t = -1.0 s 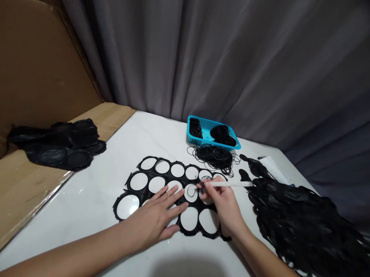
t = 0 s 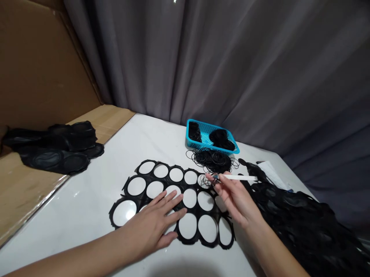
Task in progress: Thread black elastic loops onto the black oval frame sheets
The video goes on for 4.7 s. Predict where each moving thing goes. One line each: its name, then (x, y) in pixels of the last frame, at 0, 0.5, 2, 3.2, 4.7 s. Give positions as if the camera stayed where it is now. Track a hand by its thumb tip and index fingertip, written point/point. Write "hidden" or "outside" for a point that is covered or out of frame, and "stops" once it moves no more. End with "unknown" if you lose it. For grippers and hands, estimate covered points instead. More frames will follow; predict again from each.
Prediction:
white pen-like pick tool: (236, 178) (213, 203) (255, 195) (219, 221) (185, 267)
black rubber sheet with oval holes: (175, 199) (174, 200) (182, 196) (178, 201) (180, 206)
small bunch of black elastic loops: (209, 181) (198, 196) (228, 196) (202, 201) (174, 231)
left hand: (174, 233)/(187, 212) (175, 234)/(188, 212) (179, 222)/(186, 206) (170, 262)/(184, 241) (151, 269)/(166, 248)
right hand: (216, 175)/(221, 178) (194, 203)/(195, 211) (234, 193)/(233, 195) (211, 211)/(205, 213) (171, 253)/(168, 264)

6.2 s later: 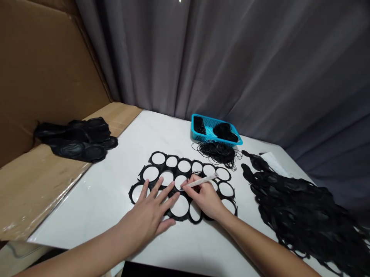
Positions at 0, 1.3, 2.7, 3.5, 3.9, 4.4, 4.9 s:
white pen-like pick tool: (201, 181) (223, 155) (199, 167) (225, 142) (204, 148) (209, 131) (192, 137)
small bunch of black elastic loops: (188, 179) (202, 164) (187, 167) (208, 148) (189, 156) (190, 135) (177, 148)
left hand: (175, 218)/(181, 195) (171, 217)/(178, 192) (182, 200)/(181, 177) (180, 201)/(181, 178) (186, 197)/(184, 175) (189, 200)/(189, 177) (178, 192)/(175, 171)
right hand: (184, 186)/(187, 191) (207, 156)/(211, 161) (185, 170)/(189, 175) (211, 143)/(212, 147) (192, 151)/(193, 152) (197, 128)/(195, 124) (175, 139)/(182, 140)

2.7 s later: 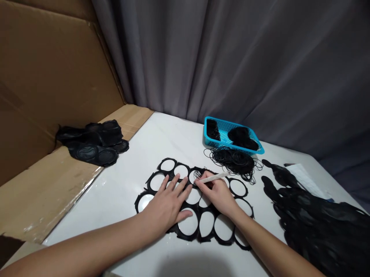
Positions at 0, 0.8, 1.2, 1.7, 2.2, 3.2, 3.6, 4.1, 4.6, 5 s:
white pen-like pick tool: (213, 178) (244, 151) (219, 157) (225, 138) (205, 144) (186, 191) (210, 135) (199, 149) (220, 127) (179, 150)
black rubber sheet with oval holes: (197, 199) (197, 200) (197, 200) (197, 201) (197, 203) (196, 203) (195, 199) (194, 195) (194, 196) (178, 198)
small bunch of black elastic loops: (199, 177) (223, 156) (201, 165) (203, 140) (188, 155) (180, 173) (198, 144) (185, 159) (203, 128) (169, 162)
left hand: (192, 213)/(192, 187) (190, 213)/(191, 187) (197, 211)/(195, 185) (200, 214)/(201, 188) (189, 204)/(185, 180) (177, 203)/(177, 182) (177, 203)/(176, 182) (170, 200)/(175, 181) (171, 201)/(175, 181) (159, 178)/(157, 167)
right hand: (196, 180)/(200, 186) (227, 151)/(228, 155) (205, 160)/(207, 161) (212, 134)/(210, 129) (187, 145)/(194, 147) (183, 179)/(180, 183) (202, 137)/(205, 140) (190, 154)/(193, 156) (200, 124)/(202, 124) (167, 158)/(171, 159)

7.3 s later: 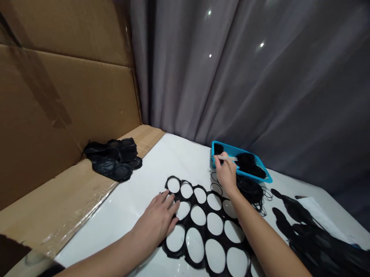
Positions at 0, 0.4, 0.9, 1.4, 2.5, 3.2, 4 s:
white pen-like pick tool: (226, 158) (229, 178) (201, 210) (194, 237) (184, 200) (176, 222) (184, 209)
small bunch of black elastic loops: (217, 164) (212, 184) (191, 203) (187, 205) (176, 200) (169, 202) (171, 199)
left hand: (174, 217)/(180, 205) (167, 199)/(170, 192) (178, 251)/(182, 225) (176, 248)/(182, 226) (169, 241)/(169, 218) (169, 240)/(170, 219) (167, 238)/(170, 215)
right hand: (213, 156)/(216, 160) (210, 175)/(214, 178) (184, 215)/(188, 221) (188, 216)/(188, 222) (169, 210)/(172, 214) (168, 220)/(169, 227) (169, 211)/(175, 216)

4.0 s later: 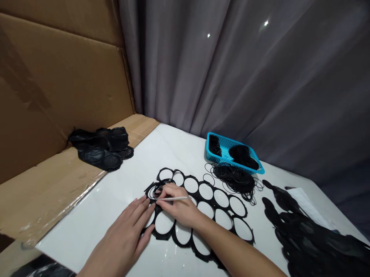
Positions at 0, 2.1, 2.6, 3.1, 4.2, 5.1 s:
white pen-like pick tool: (173, 199) (225, 174) (219, 205) (226, 213) (285, 259) (257, 224)
small bunch of black elastic loops: (160, 189) (197, 181) (191, 223) (197, 230) (256, 254) (225, 221)
left hand: (154, 227)/(158, 205) (156, 212)/(161, 202) (185, 211)/(184, 210) (186, 212)/(181, 216) (304, 184)/(291, 198) (163, 225)/(169, 222)
right hand: (158, 201)/(163, 205) (203, 175)/(211, 179) (202, 211)/(206, 214) (209, 221)/(214, 222) (275, 272)/(264, 261) (233, 220)/(237, 226)

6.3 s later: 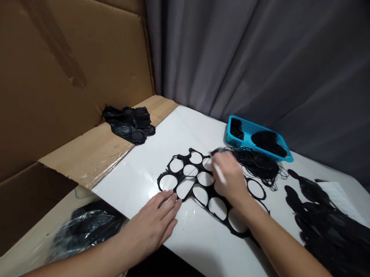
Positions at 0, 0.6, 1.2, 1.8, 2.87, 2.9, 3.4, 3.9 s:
white pen-like pick tool: (219, 172) (191, 175) (179, 207) (189, 184) (183, 191) (184, 191) (182, 197) (230, 156)
small bunch of black elastic loops: (215, 155) (175, 179) (174, 181) (175, 182) (173, 180) (173, 180) (174, 181) (220, 151)
left hand: (177, 218)/(184, 203) (164, 214)/(168, 196) (162, 214)/(167, 198) (161, 215)/(168, 198) (162, 215)/(166, 198) (162, 215)/(166, 198) (162, 216)/(166, 199) (157, 211)/(166, 198)
right hand: (213, 168)/(211, 171) (172, 185)/(180, 188) (171, 201)/(168, 209) (173, 189)/(179, 196) (169, 193)/(175, 199) (169, 193)/(175, 199) (170, 196)/(172, 204) (217, 154)/(222, 162)

